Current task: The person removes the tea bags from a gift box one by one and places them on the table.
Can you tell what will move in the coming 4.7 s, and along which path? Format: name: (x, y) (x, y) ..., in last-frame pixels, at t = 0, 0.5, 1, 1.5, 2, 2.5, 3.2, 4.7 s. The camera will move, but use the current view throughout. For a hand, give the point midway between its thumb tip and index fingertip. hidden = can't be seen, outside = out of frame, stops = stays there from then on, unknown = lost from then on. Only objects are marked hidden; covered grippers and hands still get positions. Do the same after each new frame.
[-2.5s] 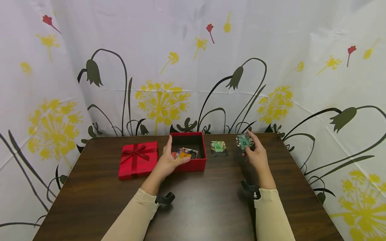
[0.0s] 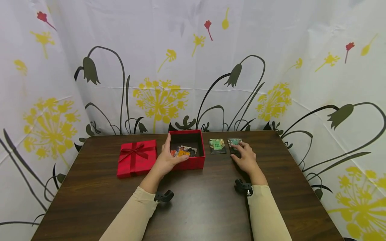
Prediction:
yellow-orange tea bag packet: (186, 152) (186, 152) (186, 152) (186, 152) (186, 152) (186, 152) (186, 152) (178, 152)
right hand: (224, 149) (226, 147) (238, 143) (219, 138) (187, 135) (182, 132) (177, 138) (170, 148)

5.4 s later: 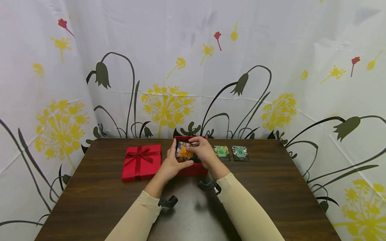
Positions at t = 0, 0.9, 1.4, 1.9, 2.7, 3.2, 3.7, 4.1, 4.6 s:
yellow-orange tea bag packet: (186, 151) (188, 149) (189, 142) (198, 143) (245, 135) (265, 137) (269, 148) (265, 154) (262, 160)
right hand: (180, 145) (177, 146) (183, 142) (192, 143) (240, 137) (261, 135) (264, 147) (259, 154) (256, 159)

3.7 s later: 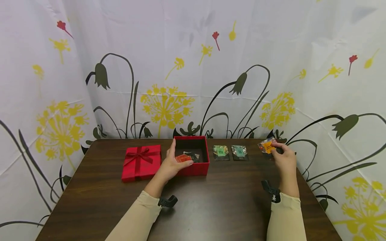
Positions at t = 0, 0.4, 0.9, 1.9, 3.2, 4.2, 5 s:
yellow-orange tea bag packet: (268, 147) (264, 153) (261, 159) (260, 152) stops
right hand: (263, 146) (258, 153) (256, 159) (246, 155) (245, 156) (231, 150) (209, 150)

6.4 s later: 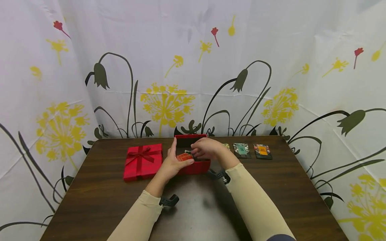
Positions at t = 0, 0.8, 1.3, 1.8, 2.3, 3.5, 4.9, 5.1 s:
bright red-orange tea bag packet: (186, 157) (183, 158) (184, 157) (183, 158) (183, 158) (186, 153) (196, 145) (203, 148)
right hand: (184, 147) (178, 151) (179, 145) (178, 145) (177, 151) (179, 150) (192, 139) (199, 141)

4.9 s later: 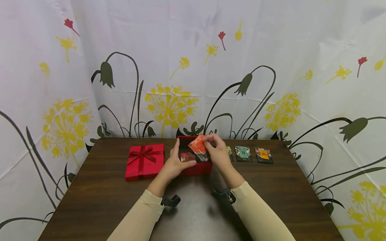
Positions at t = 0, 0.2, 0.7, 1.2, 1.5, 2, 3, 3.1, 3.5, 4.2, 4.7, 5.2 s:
bright red-orange tea bag packet: (199, 147) (207, 149) (232, 152) (238, 161) (232, 166) (231, 170) (231, 171) (230, 172) (230, 172) (220, 167) stops
right hand: (196, 140) (202, 142) (222, 150) (226, 158) (220, 162) (218, 168) (216, 170) (215, 170) (218, 167) (225, 163) (223, 155) (201, 140)

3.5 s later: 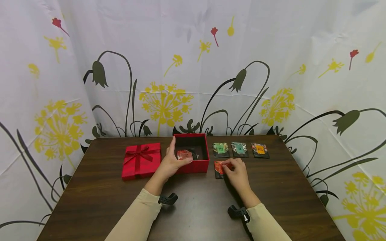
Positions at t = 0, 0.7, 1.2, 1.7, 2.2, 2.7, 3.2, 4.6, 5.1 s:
bright red-orange tea bag packet: (221, 169) (210, 164) stops
right hand: (215, 164) (222, 159) (219, 152) (197, 137) (184, 136) (182, 137) (178, 140) (175, 147) (179, 151)

